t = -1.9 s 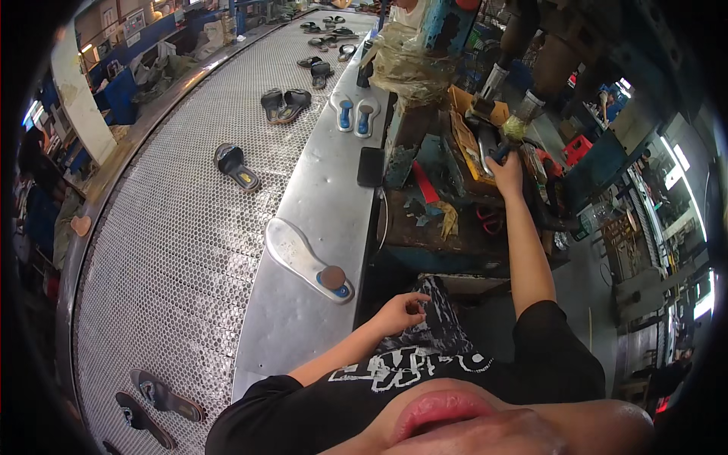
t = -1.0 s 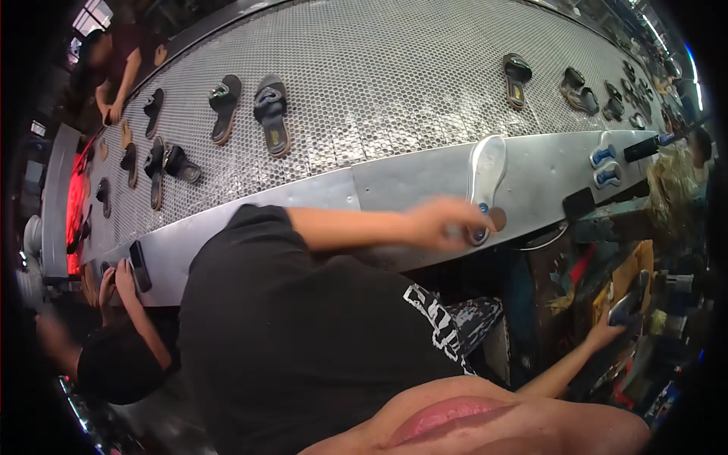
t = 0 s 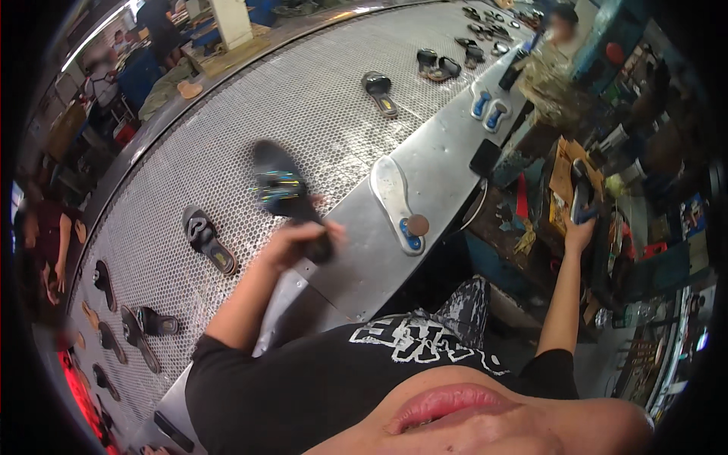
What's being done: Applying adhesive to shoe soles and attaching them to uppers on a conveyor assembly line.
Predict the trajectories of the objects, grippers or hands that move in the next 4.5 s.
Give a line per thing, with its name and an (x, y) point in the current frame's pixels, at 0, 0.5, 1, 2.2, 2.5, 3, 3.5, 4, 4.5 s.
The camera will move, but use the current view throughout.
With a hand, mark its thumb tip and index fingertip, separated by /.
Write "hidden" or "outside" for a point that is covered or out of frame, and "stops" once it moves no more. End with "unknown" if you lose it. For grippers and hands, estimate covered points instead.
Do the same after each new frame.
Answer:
metal shoe last with blue handle: (582, 198) (504, 249) (458, 258) (581, 190) (586, 192) (583, 191) (584, 186) (571, 188) (573, 189)
black slide sandal: (581, 180) (500, 206) (340, 111) stops
black slide sandal: (289, 200) (446, 249) (435, 185) (583, 171) (585, 172) (583, 170) (580, 168) (571, 169) (575, 172)
black slide sandal: (140, 339) (140, 339) (140, 339) (140, 339) (140, 339) (140, 339) (140, 339) (140, 339) (154, 333)
left hand: (317, 229)/(326, 202) (455, 285)/(471, 261) (451, 212)/(451, 214) (451, 331)/(467, 321) (452, 331)/(466, 319) (451, 330)/(463, 315) (333, 254)/(328, 232) (139, 343)/(133, 357) (137, 329)/(142, 351)
right hand: (568, 211)/(588, 207) (489, 275)/(514, 258) (451, 317)/(478, 299) (562, 204)/(588, 200) (582, 198)/(604, 201) (582, 200)/(595, 199) (570, 196)/(594, 190) (555, 201)/(580, 200) (556, 203)/(581, 202)

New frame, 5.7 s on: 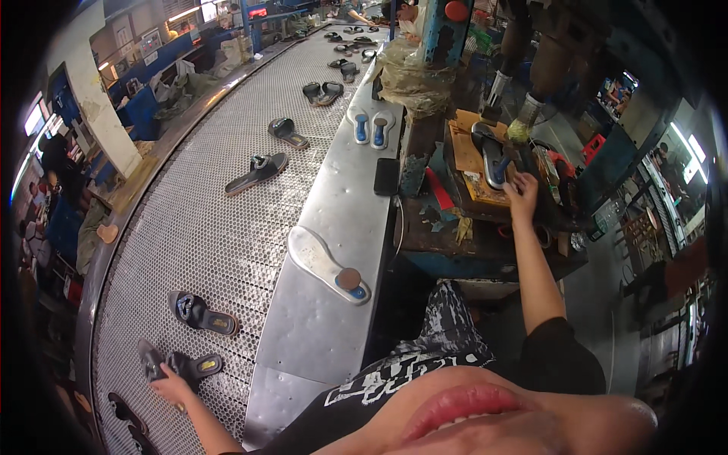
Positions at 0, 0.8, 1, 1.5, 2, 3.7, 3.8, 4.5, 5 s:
metal shoe last with blue handle: (494, 162) (494, 162) (490, 160) (492, 171) (365, 232) (342, 251) stops
metal shoe last with blue handle: (328, 265) (328, 265) (328, 265) (328, 265) (328, 265) (396, 287) (400, 287) (487, 178) (490, 165)
black slide sandal: (486, 142) (486, 142) (481, 142) (483, 152) (351, 215) (329, 229) stops
black slide sandal: (156, 367) (162, 351) (162, 348) (166, 344) hidden (379, 257) (385, 256) (481, 157) (483, 145)
left hand: (158, 368)/(147, 388) (171, 369)/(161, 378) (172, 370)/(162, 377) (179, 368)/(160, 366) unknown
right hand: (504, 183)/(519, 172) (536, 181)/(537, 177) (486, 174)/(505, 165) (482, 193)/(504, 180) (367, 259)/(380, 232) (406, 346)/(421, 323) (411, 344)/(427, 322) (477, 197)/(493, 174) (483, 182)/(506, 162)

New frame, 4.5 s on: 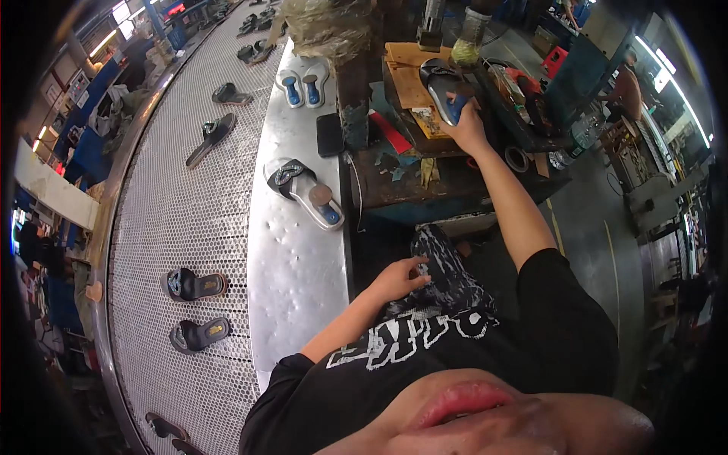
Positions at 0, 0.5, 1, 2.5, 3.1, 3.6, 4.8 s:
metal shoe last with blue handle: (446, 98) (447, 83) (443, 77) (374, 228) (369, 259) (459, 109) (451, 84)
black slide sandal: (439, 80) (439, 66) (435, 59) (365, 162) (175, 211) stops
black slide sandal: (195, 284) (195, 284) (195, 284) (336, 286) (341, 239) (450, 87) (438, 66)
left hand: (428, 280)/(427, 261) (430, 291)/(433, 270) (428, 294)/(431, 272) (359, 320)/(369, 290) (389, 274)/(382, 257) (427, 297)/(425, 273) (243, 290)/(232, 262)
right hand: (440, 121)/(454, 93) (444, 103)/(466, 79) (446, 100)/(460, 78) (383, 267)/(400, 236) (398, 314)/(406, 289) (451, 136)/(463, 108) (440, 107)/(458, 86)

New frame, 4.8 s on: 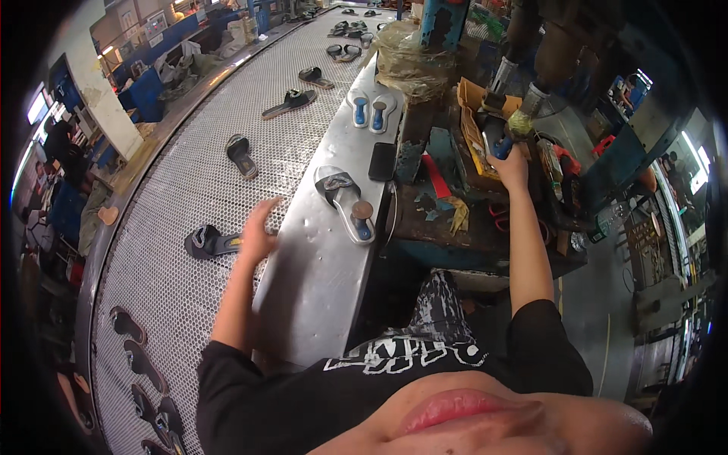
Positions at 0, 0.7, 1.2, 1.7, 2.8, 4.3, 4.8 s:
metal shoe last with blue handle: (497, 139) (489, 153) (495, 152) (484, 144) hidden (335, 325) (497, 235)
black slide sandal: (491, 122) (486, 132) (491, 129) (480, 122) hidden (250, 165) (250, 165)
black slide sandal: (214, 243) (226, 199) (135, 316) outside outside hidden hidden
black slide sandal: (147, 411) (147, 411) (147, 411) (147, 411) (147, 411) (262, 271) (485, 199)
black slide sandal: (155, 448) (155, 448) (155, 448) (157, 450) (159, 450) outside outside
left hand: (272, 237)/(276, 211) (182, 220)/(184, 218) (146, 326)/(146, 322) (157, 439)/(153, 439) (171, 446)/outside (284, 271)/(299, 263) (414, 314)/(415, 289)

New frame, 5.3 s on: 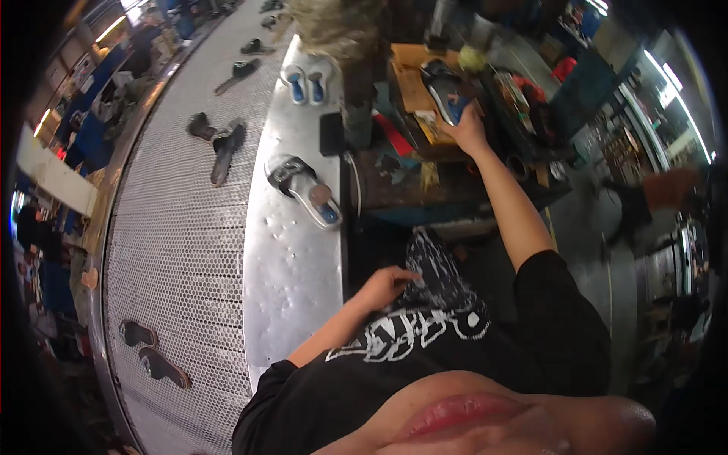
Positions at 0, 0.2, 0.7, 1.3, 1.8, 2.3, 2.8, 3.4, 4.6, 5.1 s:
metal shoe last with blue handle: (309, 196) (309, 196) (309, 196) (309, 196) (309, 196) (309, 196) (309, 196) (322, 233) (461, 108) (446, 103)
metal shoe last with blue handle: (447, 97) (448, 93) (452, 80) (457, 96) (458, 118) (292, 269) (278, 264) stops
black slide sandal: (291, 177) (291, 177) (291, 177) (291, 177) (291, 177) (291, 177) (291, 177) (292, 213) (212, 212) (212, 212)
black slide sandal: (440, 80) (440, 76) (441, 66) (449, 77) (448, 95) (244, 235) (236, 174) stops
black slide sandal: (139, 334) (139, 334) (139, 334) (148, 285) (154, 284) (266, 310) (245, 332) (271, 347) (458, 90) (459, 87)
black slide sandal: (164, 367) (164, 367) (164, 367) (164, 367) (164, 367) (164, 367) (164, 367) (164, 367) (164, 367) (155, 341)
left hand: (404, 288)/(418, 277) (407, 291)/(420, 282) (165, 283)/(142, 280) (168, 300)/(150, 292) (176, 313)/(158, 303) (300, 308)/(310, 284) (287, 324)/(260, 293) (315, 330)/(295, 290) (379, 305)/(383, 283) (175, 327)/(158, 328)
right hand: (442, 126)/(458, 99) (444, 120)/(459, 94) (461, 101)/(471, 86) (450, 120)/(476, 97) (450, 144)/(467, 118) (337, 298)/(333, 272) (327, 279)/(317, 246) (337, 262)/(332, 221) (456, 136)/(473, 110) (436, 123)/(465, 101)

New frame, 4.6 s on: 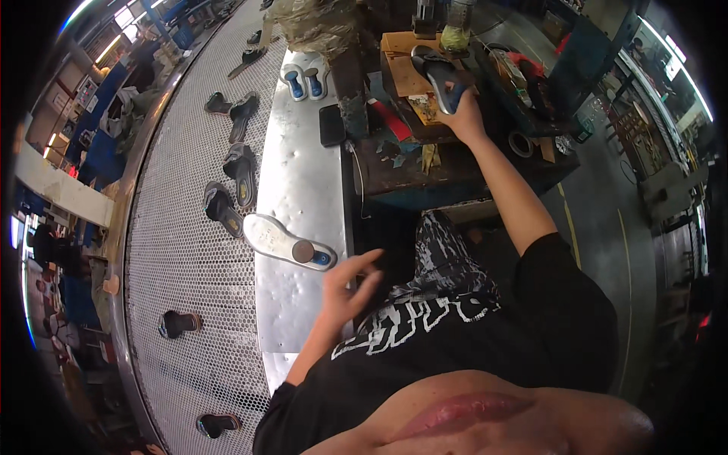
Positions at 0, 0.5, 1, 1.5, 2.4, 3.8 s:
metal shoe last with blue handle: (444, 84) (430, 82) (435, 61) (447, 78) (333, 264) (440, 89)
black slide sandal: (432, 66) (433, 64) (434, 61) (434, 59) (426, 85) (254, 189)
black slide sandal: (180, 324) (176, 327) (188, 268) (178, 263) (227, 244) (438, 68)
left hand: (371, 273)/(372, 251) (196, 314)/(180, 315) (208, 291)/(193, 289) (188, 291)/(190, 280) (256, 234)/(273, 224) (293, 240)/(253, 216)
right hand: (442, 111)/(456, 85) (423, 101)/(450, 78) (429, 81)/(452, 68) (436, 103)/(459, 82) (393, 307)/(387, 281) (432, 119)/(457, 88)

